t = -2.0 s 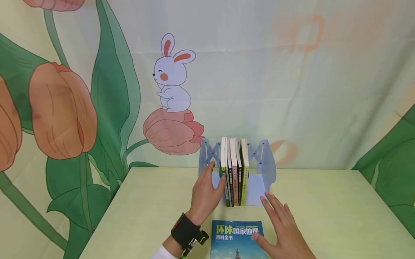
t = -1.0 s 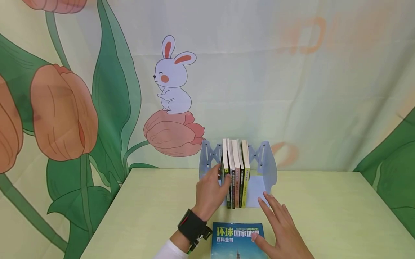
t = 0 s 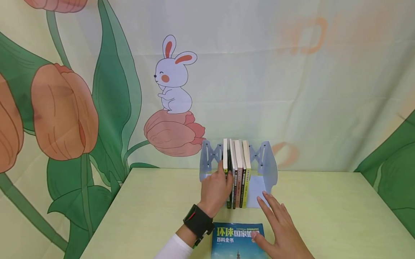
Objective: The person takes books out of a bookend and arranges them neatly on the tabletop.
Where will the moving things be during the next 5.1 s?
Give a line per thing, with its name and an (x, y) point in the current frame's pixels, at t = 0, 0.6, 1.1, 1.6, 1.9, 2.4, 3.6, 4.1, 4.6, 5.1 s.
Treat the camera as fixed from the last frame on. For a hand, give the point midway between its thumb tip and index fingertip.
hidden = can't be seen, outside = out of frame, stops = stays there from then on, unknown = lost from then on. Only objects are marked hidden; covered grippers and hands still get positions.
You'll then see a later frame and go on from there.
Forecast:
green Diary of a Wimpy Kid book: (226, 169) (226, 169) (225, 168) (225, 165) (225, 164) (223, 161) (223, 153) (221, 149) (221, 145) (221, 142)
left hand: (220, 162) (220, 163) (220, 162) (219, 159) (219, 157) (217, 154) (216, 147) (214, 143) (213, 139) (212, 135)

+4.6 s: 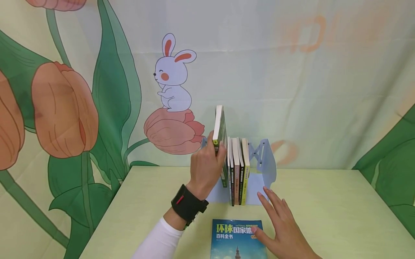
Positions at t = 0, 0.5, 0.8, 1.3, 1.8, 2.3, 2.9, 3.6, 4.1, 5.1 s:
green Diary of a Wimpy Kid book: (220, 143) (220, 140) (219, 137) (218, 134) (220, 134) (223, 139) (226, 148) (231, 157) (233, 164) (235, 177)
left hand: (213, 137) (212, 133) (211, 132) (209, 129) (208, 130) (208, 135) (210, 142) (213, 152) (211, 155) (212, 165)
right hand: (245, 201) (245, 201) (244, 201) (244, 200) (245, 196) (248, 186) (251, 179) (254, 173) (255, 170) (252, 167)

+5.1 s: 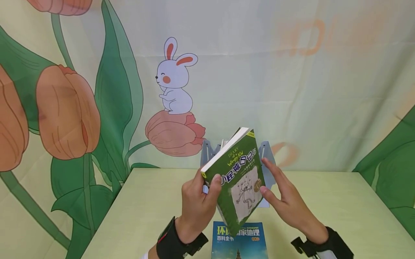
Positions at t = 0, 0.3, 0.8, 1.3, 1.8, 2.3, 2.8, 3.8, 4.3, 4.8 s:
green Diary of a Wimpy Kid book: (236, 178) (237, 184) (238, 192) (239, 198) (241, 203) (243, 206) (243, 209) (244, 208) (244, 211) (244, 215)
left hand: (214, 167) (214, 170) (213, 170) (212, 169) (209, 169) (209, 168) (208, 171) (213, 185) stops
right hand: (252, 169) (252, 169) (252, 171) (252, 175) (251, 181) (253, 184) (255, 187) (255, 190) (255, 193) (255, 198)

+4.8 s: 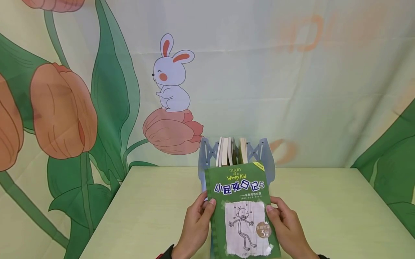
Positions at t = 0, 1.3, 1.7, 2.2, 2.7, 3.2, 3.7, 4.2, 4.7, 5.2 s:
green Diary of a Wimpy Kid book: (242, 212) (241, 226) (241, 230) (240, 233) (241, 236) (240, 238) (240, 239) (239, 241) stops
left hand: (211, 186) (213, 199) (213, 204) (212, 205) (212, 208) (212, 213) (212, 215) (212, 217) stops
right hand: (253, 195) (254, 205) (253, 211) (253, 214) (252, 220) (252, 223) (252, 225) (250, 226) (250, 228) (250, 229)

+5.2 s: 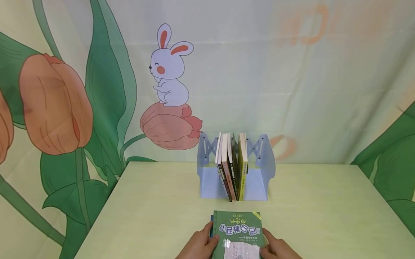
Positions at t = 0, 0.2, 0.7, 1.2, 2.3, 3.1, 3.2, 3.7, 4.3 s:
left hand: (211, 216) (211, 217) (212, 218) (212, 219) (211, 217) (213, 215) (213, 214) (212, 204) (209, 189)
right hand: (249, 226) (248, 226) (248, 227) (247, 227) (249, 224) (246, 216) (246, 214) (247, 211) (246, 207)

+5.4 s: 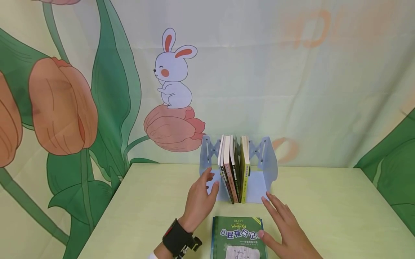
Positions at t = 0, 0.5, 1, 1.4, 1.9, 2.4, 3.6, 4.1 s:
left hand: (210, 170) (211, 164) (214, 163) (216, 162) (215, 160) stops
right hand: (249, 204) (249, 203) (250, 202) (250, 202) (250, 201) (248, 199) (243, 192) (243, 192)

